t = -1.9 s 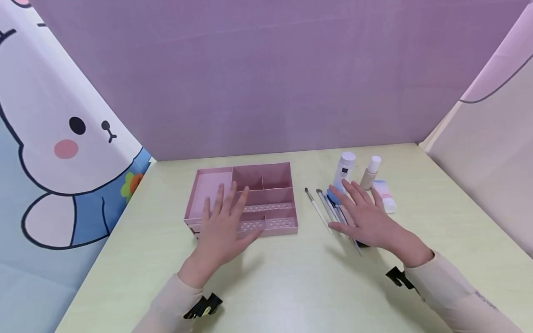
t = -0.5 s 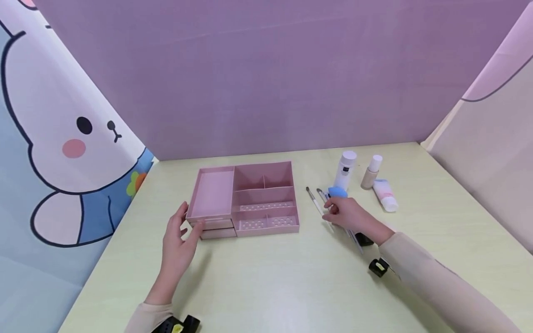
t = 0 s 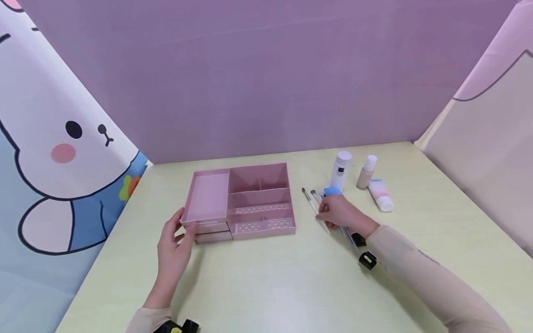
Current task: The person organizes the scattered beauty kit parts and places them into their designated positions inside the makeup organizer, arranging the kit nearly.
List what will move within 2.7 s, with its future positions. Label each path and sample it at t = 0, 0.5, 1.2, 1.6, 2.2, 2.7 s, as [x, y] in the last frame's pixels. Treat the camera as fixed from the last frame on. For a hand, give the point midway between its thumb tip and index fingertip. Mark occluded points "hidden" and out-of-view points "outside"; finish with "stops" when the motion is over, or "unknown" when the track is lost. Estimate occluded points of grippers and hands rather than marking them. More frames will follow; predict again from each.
white makeup brush with brown bristles: [316, 211] [315, 211] [314, 210] [313, 206] [311, 196] [302, 192]
right hand: [318, 217] [317, 221] [318, 221] [317, 217] [315, 208] [306, 203]

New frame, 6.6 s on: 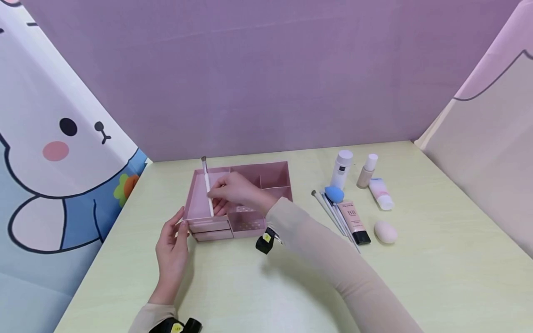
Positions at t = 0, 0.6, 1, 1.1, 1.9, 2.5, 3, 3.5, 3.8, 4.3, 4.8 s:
white makeup brush with brown bristles: [208, 186] [203, 187] [202, 192] stops
right hand: [206, 199] [199, 201] [201, 205] [201, 206] [199, 205] [200, 198] [206, 197] [227, 197] [239, 195] [261, 195] [280, 196]

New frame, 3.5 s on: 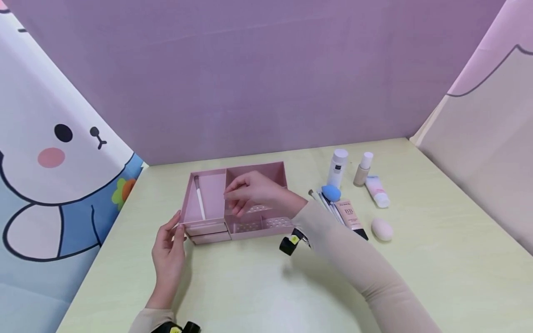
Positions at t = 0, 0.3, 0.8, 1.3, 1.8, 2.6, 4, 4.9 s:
slim silver-gray makeup brush: [318, 201] [318, 201] [318, 201] [318, 201] [318, 201] [318, 201] [318, 211] [314, 215]
right hand: [223, 198] [235, 197] [257, 196] [277, 197] [293, 197] [311, 197] [316, 206] [314, 212]

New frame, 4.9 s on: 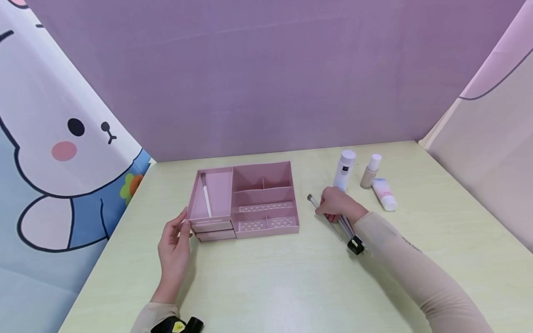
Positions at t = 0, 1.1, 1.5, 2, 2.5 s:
slim silver-gray makeup brush: [326, 216] [323, 209] [320, 200] [313, 196] [301, 193]
right hand: [319, 213] [317, 199] [315, 194] [307, 188] [295, 185]

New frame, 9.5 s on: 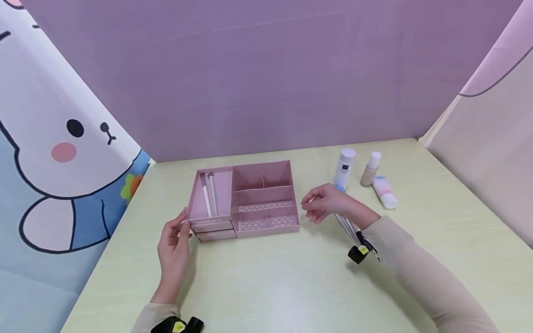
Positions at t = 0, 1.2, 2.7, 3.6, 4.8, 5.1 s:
pale lavender makeup brush with white tip: [342, 222] [342, 222] [337, 213] [335, 216] [316, 197] [305, 196]
right hand: [301, 207] [329, 207] [331, 210] [330, 213] [309, 194] [300, 192]

